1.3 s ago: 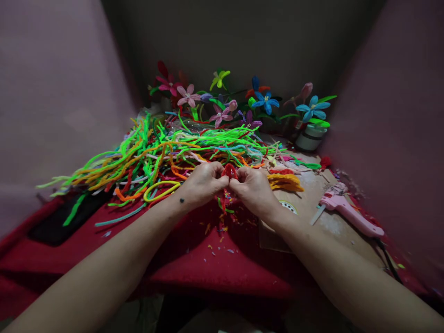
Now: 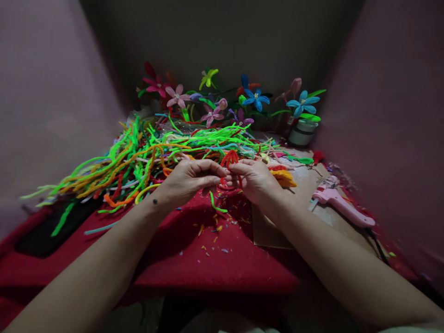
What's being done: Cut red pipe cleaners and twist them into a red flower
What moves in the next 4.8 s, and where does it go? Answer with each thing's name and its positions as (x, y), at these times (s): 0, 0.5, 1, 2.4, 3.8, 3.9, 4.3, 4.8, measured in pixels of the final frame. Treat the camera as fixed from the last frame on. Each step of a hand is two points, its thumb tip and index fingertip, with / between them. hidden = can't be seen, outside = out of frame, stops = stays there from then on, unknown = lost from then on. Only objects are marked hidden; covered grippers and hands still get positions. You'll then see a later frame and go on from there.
red pipe cleaner petal: (230, 160) (222, 164) (219, 168) (224, 167) (222, 162) (217, 159) (218, 158) (220, 160)
left hand: (222, 180)/(226, 178) (221, 176)/(226, 179) (214, 178)/(215, 183) (227, 179)/(219, 181) (221, 172)/(216, 176) (217, 168)/(213, 173) (218, 170)/(214, 174) (222, 174)/(220, 173)
right hand: (227, 168)/(234, 166) (222, 173)/(228, 172) (219, 179)/(222, 175) (221, 173)/(222, 176) (219, 169)/(222, 177) (214, 177)/(220, 184) (223, 162)/(229, 163) (223, 166)/(226, 170)

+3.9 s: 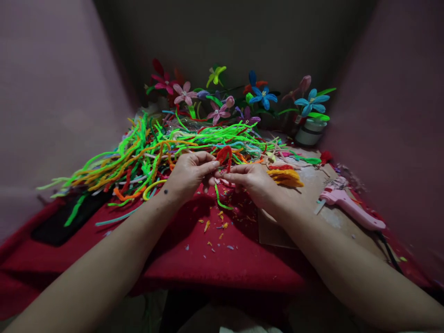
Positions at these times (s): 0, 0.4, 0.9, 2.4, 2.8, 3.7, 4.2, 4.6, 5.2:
red pipe cleaner petal: (225, 156) (225, 155) (228, 157) (233, 167) (232, 170) (229, 160) (223, 165) (221, 169) (222, 171)
left hand: (224, 165)/(220, 169) (225, 167)/(222, 170) (229, 171)/(227, 170) (234, 179)/(231, 177) (223, 177)/(228, 179) (232, 173)/(224, 183) (223, 163)/(226, 158) (224, 164)/(223, 172) (222, 166)/(219, 173)
right hand: (222, 174)/(226, 181) (232, 159)/(236, 161) (231, 163)/(234, 167) (235, 155)/(237, 165) (235, 156)/(240, 165) (230, 162)/(230, 170) (220, 170)/(224, 180) (217, 176)/(219, 186) (218, 177)/(220, 187)

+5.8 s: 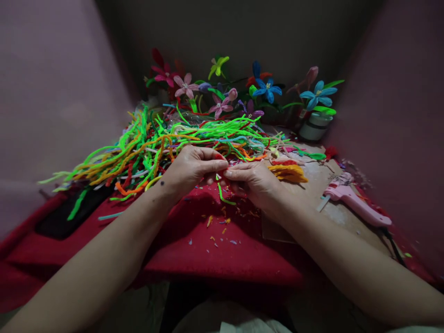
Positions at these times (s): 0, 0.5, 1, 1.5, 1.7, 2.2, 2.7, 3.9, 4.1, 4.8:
red pipe cleaner petal: (223, 162) (225, 160) (235, 158) (235, 156) (241, 152) (240, 155) (237, 155) (229, 165) (225, 173) (226, 175)
left hand: (229, 165)/(228, 170) (231, 164)/(227, 169) (230, 176)/(226, 169) (227, 168)/(224, 174) (225, 160)/(223, 164) (245, 178)/(239, 179) (226, 162)/(224, 161) (227, 170)/(227, 169) (227, 170)/(229, 169) (227, 166)/(226, 172)
right hand: (224, 175)/(224, 178) (222, 175)/(229, 180) (230, 164)/(239, 174) (228, 164)/(238, 175) (232, 158)/(239, 164) (232, 162)/(241, 170) (231, 160)/(235, 169) (226, 177)/(233, 181) (223, 182)/(230, 186) (221, 182)/(232, 191)

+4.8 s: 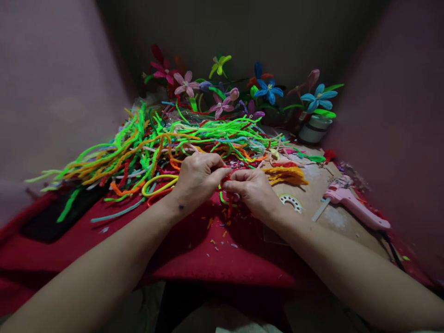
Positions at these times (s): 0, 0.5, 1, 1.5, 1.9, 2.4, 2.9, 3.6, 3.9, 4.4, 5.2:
red pipe cleaner petal: (228, 177) (225, 178) (224, 179) (232, 162) (236, 162) (226, 163) (228, 166) (239, 159) (242, 161) (241, 162) (236, 164)
left hand: (230, 167)/(228, 173) (230, 168)/(228, 174) (228, 160)/(225, 167) (234, 178)/(227, 179) (231, 168)/(227, 177) (230, 166)/(224, 172) (231, 167)/(225, 175) (232, 165)/(229, 168) (236, 172)/(231, 179) (241, 174)/(235, 171) (232, 170)/(225, 180)
right hand: (223, 184)/(235, 194) (219, 184)/(233, 190) (223, 179)/(228, 184) (229, 169)/(232, 179) (232, 167)/(236, 178) (228, 174)/(227, 178) (229, 176)/(232, 185) (233, 167)/(237, 171) (234, 167)/(238, 170) (233, 169)/(239, 173) (235, 164)/(230, 171)

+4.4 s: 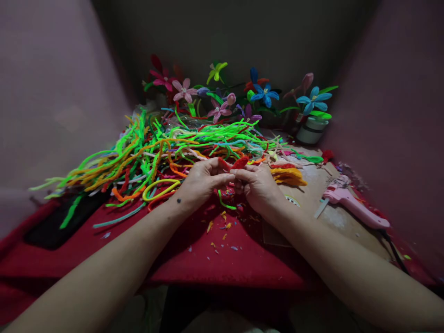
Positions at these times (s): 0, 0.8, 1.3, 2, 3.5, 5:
left hand: (238, 176)/(232, 174) (229, 172)/(222, 182) (229, 174)/(224, 184) (228, 174)/(226, 183) (235, 177)/(237, 180) (234, 179)/(232, 184)
right hand: (230, 172)/(236, 175) (232, 166)/(227, 173) (231, 169)/(229, 175) (232, 172)/(228, 172) (229, 175)/(236, 182) (233, 174)/(240, 178)

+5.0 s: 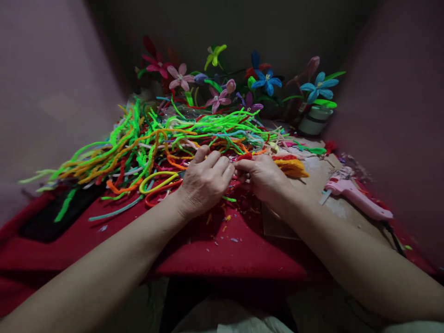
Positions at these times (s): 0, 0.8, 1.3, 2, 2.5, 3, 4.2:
red pipe cleaner petal: (243, 158) (230, 160) (241, 156) (239, 154) (233, 154) (230, 162) (234, 161)
left hand: (234, 170)/(232, 176) (228, 155)/(230, 173) (232, 170)/(223, 177) (235, 173)/(229, 177) (233, 167)/(226, 180) (230, 171)/(221, 181) (236, 175)/(228, 184)
right hand: (233, 166)/(241, 169) (230, 155)/(231, 159) (230, 160)/(236, 170) (237, 148)/(237, 156) (237, 146)/(232, 158) (228, 158)/(230, 169) (233, 156)/(232, 167)

